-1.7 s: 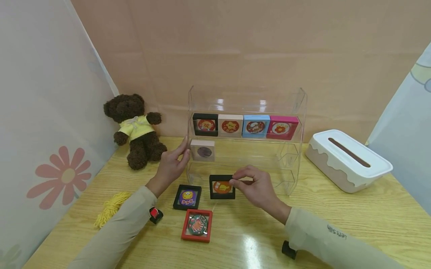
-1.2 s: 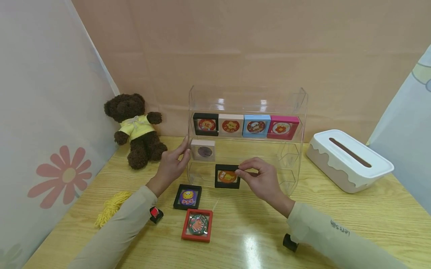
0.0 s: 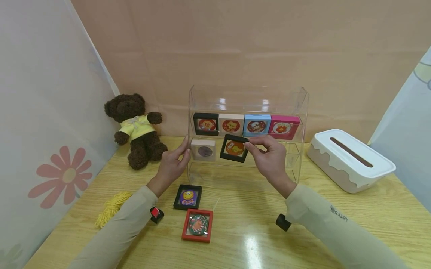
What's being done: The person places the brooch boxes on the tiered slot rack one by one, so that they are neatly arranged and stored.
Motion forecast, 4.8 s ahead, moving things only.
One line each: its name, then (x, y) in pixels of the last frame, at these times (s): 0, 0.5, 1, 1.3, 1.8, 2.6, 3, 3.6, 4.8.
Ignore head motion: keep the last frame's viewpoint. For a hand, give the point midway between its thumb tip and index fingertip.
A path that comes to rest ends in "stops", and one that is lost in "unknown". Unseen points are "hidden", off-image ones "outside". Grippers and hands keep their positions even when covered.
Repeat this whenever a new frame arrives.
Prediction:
right hand: (250, 143) (248, 140) (243, 141) (241, 143) (239, 146) (240, 147) (241, 148) (216, 183) (208, 227)

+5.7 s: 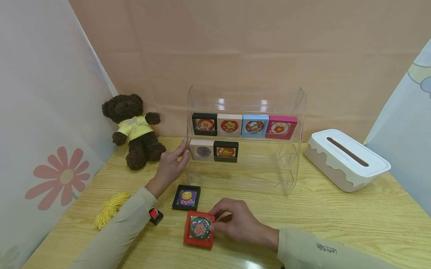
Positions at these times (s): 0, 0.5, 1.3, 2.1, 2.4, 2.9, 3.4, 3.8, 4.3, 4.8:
red brooch box: (199, 229) (213, 223) (237, 199) (250, 168) (254, 157) (255, 148) (253, 148) (251, 151) stops
right hand: (210, 226) (223, 217) (250, 193) (269, 162) (272, 152) (272, 142) (268, 141) (265, 145) stops

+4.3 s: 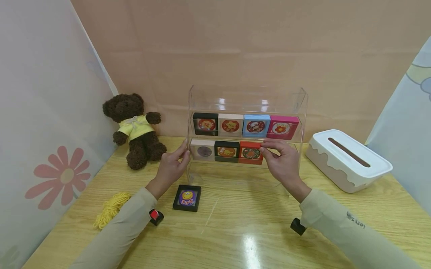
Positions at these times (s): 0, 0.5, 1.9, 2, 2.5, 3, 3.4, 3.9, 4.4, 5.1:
black brooch box with purple and yellow badge: (187, 198) (187, 198) (187, 198) (187, 198) (187, 198) (187, 198) (187, 201) (188, 204) (202, 202) (238, 191)
right hand: (265, 147) (267, 148) (208, 193) (205, 195) (198, 198) (197, 198) (196, 203) (198, 202) (214, 201) (254, 189)

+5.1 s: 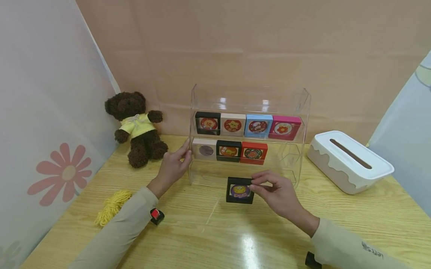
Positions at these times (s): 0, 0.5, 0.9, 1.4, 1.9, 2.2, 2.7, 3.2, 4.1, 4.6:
black brooch box with purple and yellow badge: (240, 191) (263, 174) (277, 164) (290, 145) (287, 140) (285, 142) (282, 149) (281, 152) stops
right hand: (255, 188) (282, 171) (298, 159) (313, 141) (308, 134) (306, 137) (301, 143) (297, 149) stops

